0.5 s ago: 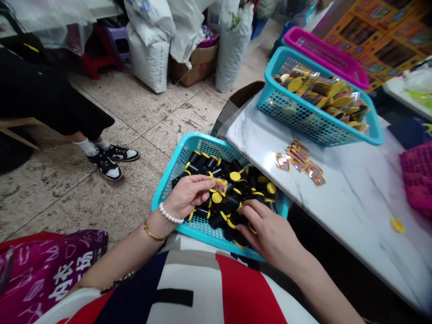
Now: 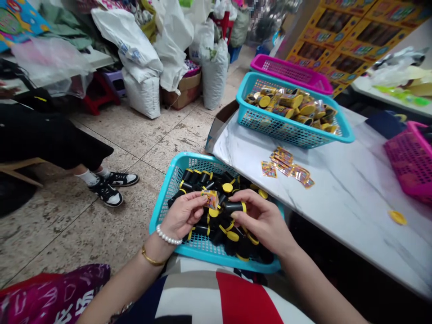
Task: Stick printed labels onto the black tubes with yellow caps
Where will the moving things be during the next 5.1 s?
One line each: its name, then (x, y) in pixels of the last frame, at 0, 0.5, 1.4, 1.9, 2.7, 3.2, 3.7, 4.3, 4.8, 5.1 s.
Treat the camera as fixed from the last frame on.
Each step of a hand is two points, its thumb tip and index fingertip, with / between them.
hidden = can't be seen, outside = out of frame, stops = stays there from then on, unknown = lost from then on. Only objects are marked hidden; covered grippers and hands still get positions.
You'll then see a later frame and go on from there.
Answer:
printed orange label sleeve: (210, 199) (206, 198) (206, 200) (207, 202) (211, 213) (211, 213) (292, 111) hidden hidden hidden
black tube with yellow cap: (234, 207) (221, 201) (218, 204) (211, 203) (213, 214) (211, 214) (293, 113) hidden hidden hidden
printed orange label sleeve: (269, 169) (269, 169) (269, 169) (269, 169) (269, 169) (269, 169) (269, 169) (268, 168) (258, 174) (214, 195)
left hand: (210, 198)/(210, 198) (205, 193)/(206, 198) (208, 197)/(207, 189) (213, 203)/(214, 197) (211, 196)/(211, 211) (212, 197)/(213, 212) (211, 197)/(217, 202) (224, 217)/(224, 214) (215, 201)/(217, 203) (216, 204)/(218, 201)
right hand: (233, 214)/(231, 203) (218, 208)/(212, 188) (218, 209)/(215, 195) (219, 211)/(214, 201) (216, 217)/(214, 211) (216, 219)/(211, 212) (301, 116)/(301, 108) (268, 171)/(265, 164) (264, 175)/(264, 178) (217, 203)/(216, 206)

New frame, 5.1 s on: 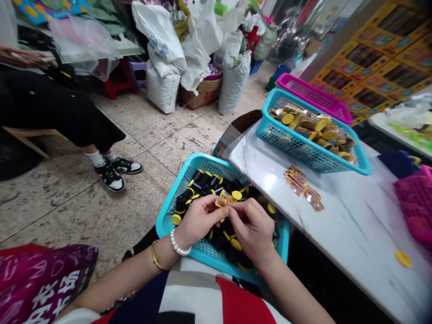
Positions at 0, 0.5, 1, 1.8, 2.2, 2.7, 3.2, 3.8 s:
printed orange label sleeve: (224, 200) (228, 220) (232, 203) (227, 200) (227, 201) (222, 200) (222, 207) (222, 201)
left hand: (230, 209)/(230, 206) (228, 212)/(225, 194) (222, 200)/(223, 210) (223, 202)/(223, 203) (218, 195)/(219, 201) (220, 197)/(216, 196) (220, 201)/(217, 199) (216, 196)/(213, 196)
right hand: (231, 208)/(229, 211) (230, 210)/(225, 198) (235, 199)/(238, 208) (230, 205)/(231, 210) (230, 204)/(228, 205) (227, 203)/(226, 198) (225, 201)/(225, 208) (227, 196)/(228, 210)

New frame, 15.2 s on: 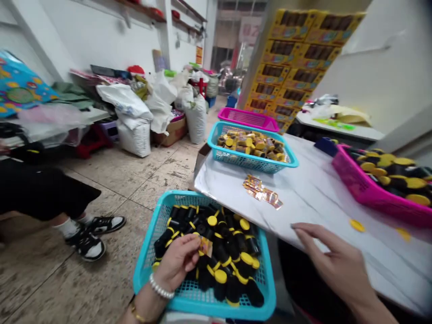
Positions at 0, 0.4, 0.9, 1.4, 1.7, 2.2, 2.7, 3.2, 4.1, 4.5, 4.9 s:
printed orange label sleeve: (205, 245) (190, 238) (192, 234) (185, 231) (183, 227) (182, 228) (181, 232) (186, 231) (182, 247) (188, 249) (191, 249)
black tube with yellow cap: hidden hidden hidden hidden (201, 220) (195, 226) (194, 227) (196, 228) (189, 248) (192, 249) (194, 250)
left hand: (197, 241)/(197, 246) (188, 237)/(191, 235) (189, 235)/(191, 234) (181, 230)/(184, 228) (179, 228)/(183, 225) (180, 230)/(182, 225) (180, 231)/(180, 229) (179, 230)/(182, 230) (195, 251)/(196, 245) (195, 249)/(199, 243) (196, 246)/(197, 245)
right hand: (292, 229)/(289, 225) (235, 217)/(230, 215) (244, 182)/(244, 180) (203, 223)/(205, 221) (201, 225)/(200, 221) (196, 227)/(197, 220) (195, 228)/(197, 222) (193, 234)/(196, 227) (197, 260)/(188, 244) (201, 252)/(194, 243) (205, 250)/(203, 239)

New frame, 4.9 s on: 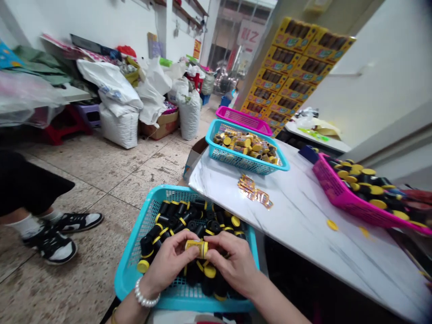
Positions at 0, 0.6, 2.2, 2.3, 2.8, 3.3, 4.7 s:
printed orange label sleeve: (194, 248) (192, 240) (196, 246) (196, 240) (192, 240) (191, 238) (279, 154)
black tube with yellow cap: (197, 248) (194, 239) (200, 245) (199, 240) (195, 240) (192, 237) (279, 154)
left hand: (199, 245)/(200, 243) (193, 236)/(193, 233) (203, 239)/(200, 238) (203, 243)/(202, 239) (199, 240)/(200, 233) (197, 241)/(198, 228) (189, 232)/(191, 232)
right hand: (210, 248)/(207, 237) (268, 231)/(264, 229) unknown

